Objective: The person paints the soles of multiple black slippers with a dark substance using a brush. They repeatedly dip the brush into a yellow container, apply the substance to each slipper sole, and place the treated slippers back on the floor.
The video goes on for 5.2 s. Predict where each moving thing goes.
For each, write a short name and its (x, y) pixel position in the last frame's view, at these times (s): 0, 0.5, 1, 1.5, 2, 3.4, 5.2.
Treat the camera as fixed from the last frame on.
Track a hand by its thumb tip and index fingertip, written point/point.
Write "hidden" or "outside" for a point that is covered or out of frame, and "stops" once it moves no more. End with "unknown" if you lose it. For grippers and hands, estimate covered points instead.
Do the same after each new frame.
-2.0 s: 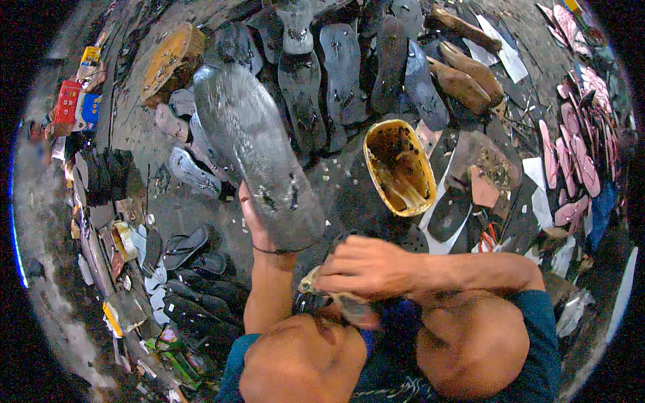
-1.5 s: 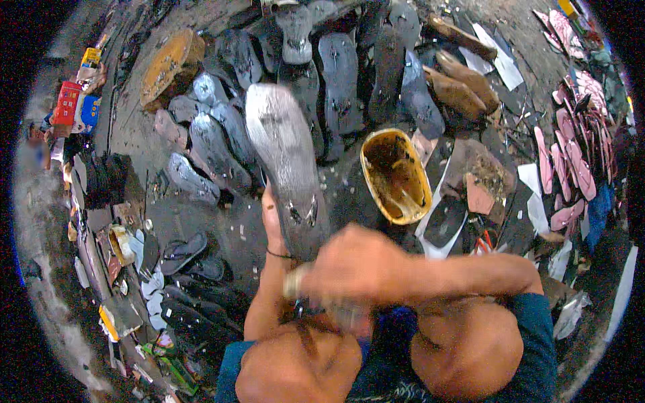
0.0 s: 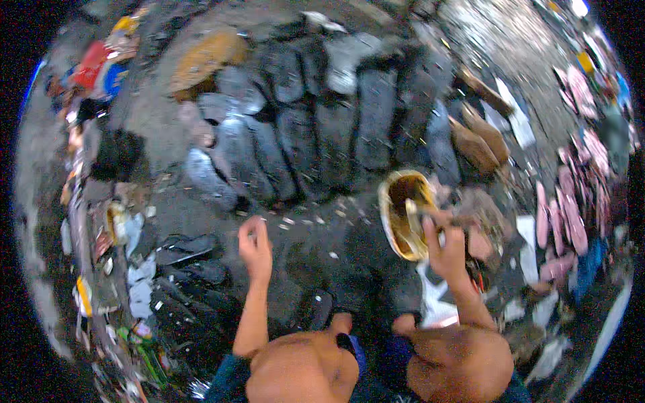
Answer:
wooden-handled brush: (435, 216) (431, 222) (423, 255) (401, 220) (387, 171) (435, 269) (367, 281)
black slipper: hidden (288, 292) (306, 263) (323, 260) (313, 252) (279, 264) (291, 195)
left hand: (258, 226)/(255, 219) (292, 295)/(270, 273) (320, 281)/(307, 260) (303, 232)/(319, 219) (281, 233)/(313, 216) (270, 279)/(288, 272) (288, 217)/(287, 201)
right hand: (414, 228)/(416, 217) (422, 230)/(428, 223) (413, 266)/(409, 260) (378, 234)/(378, 219) (364, 192)/(364, 178) (425, 275)/(434, 269) (354, 275)/(344, 263)

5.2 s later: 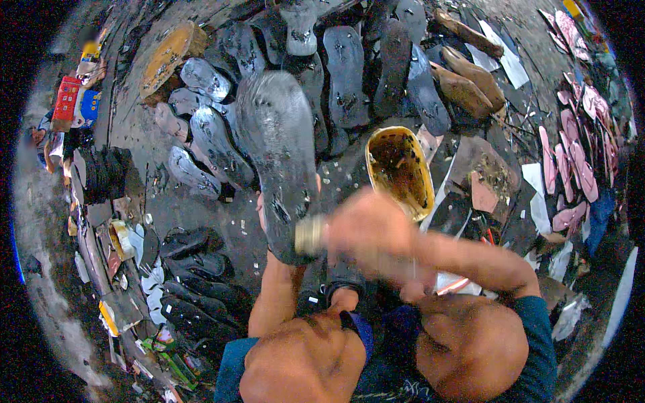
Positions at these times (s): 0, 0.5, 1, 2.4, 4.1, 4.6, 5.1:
wooden-handled brush: (358, 252) (341, 265) (400, 202) (410, 137) (423, 164) (402, 165) (364, 184)
black slipper: (280, 163) (274, 169) (249, 128) stops
black slipper: (190, 243) (190, 243) (190, 243) (321, 207) (280, 244) (301, 169) (281, 165)
left hand: (282, 187)/(276, 170) (253, 177)/(276, 164) (245, 198)/(244, 189) (295, 192)/(310, 174) (272, 262)/(294, 251) (289, 182)/(310, 170) (263, 182)/(284, 167)
right hand: (343, 246)/(329, 233) (341, 274)/(327, 262) (381, 216)/(385, 206) (392, 153)/(385, 140) (410, 172)/(410, 163) (384, 187)/(378, 167) (334, 238)/(315, 216)

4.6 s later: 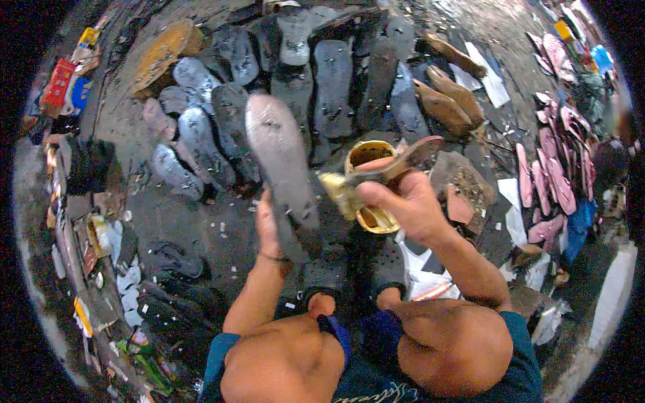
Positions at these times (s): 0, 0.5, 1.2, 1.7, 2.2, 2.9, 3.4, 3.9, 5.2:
wooden-handled brush: (381, 173) (344, 190) (308, 220) (355, 106) (328, 293) (409, 205) (393, 169) (430, 208) (339, 125)
black slipper: (283, 176) (265, 171) (291, 172) (293, 185) (283, 158) (262, 34) stops
black slipper: (177, 259) (177, 259) (177, 259) (177, 259) (177, 259) (177, 259) (192, 266) (277, 268) (298, 238)
left hand: (271, 188)/(292, 178) (246, 186)/(267, 173) (263, 183)/(288, 176) (278, 198)/(302, 189) (269, 160)/(289, 151) (207, 216)/(194, 218) (167, 247)/(169, 246) (305, 277)/(295, 257) (270, 198)/(301, 179)
right hand: (363, 193)/(358, 174) (315, 241)/(297, 219) (312, 257)/(286, 238) (336, 133)/(328, 122) (334, 294)/(310, 282) (385, 217)/(385, 206) (380, 178)/(387, 168) (408, 229)/(420, 219) (334, 149)/(332, 135)

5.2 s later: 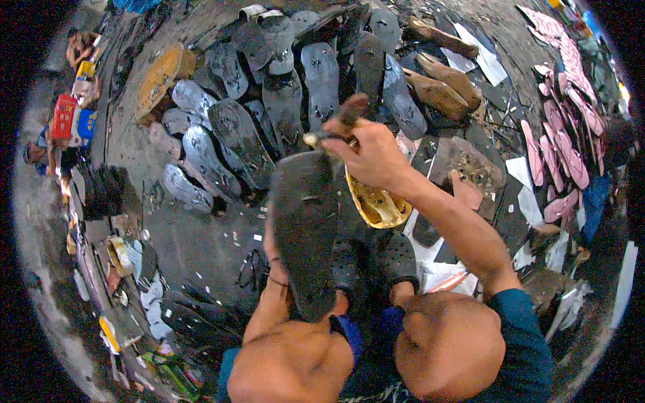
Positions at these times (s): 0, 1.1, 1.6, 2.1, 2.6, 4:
wooden-handled brush: (336, 123) (388, 162) (439, 216) (320, 152) (337, 291) (414, 211)
black slipper: (304, 234) (278, 247) (290, 223) (314, 176) (278, 159) (303, 135)
left hand: (279, 199)/(308, 179) (247, 251)/(264, 234) (264, 242)/(283, 232) (281, 189)/(309, 176) (259, 185)/(284, 170) (287, 157)/(288, 143)
right hand: (332, 146)/(330, 133) (365, 180)/(367, 170) (429, 230)/(425, 216) (319, 190)/(305, 168) (331, 271)/(298, 259) (390, 223)/(391, 214)

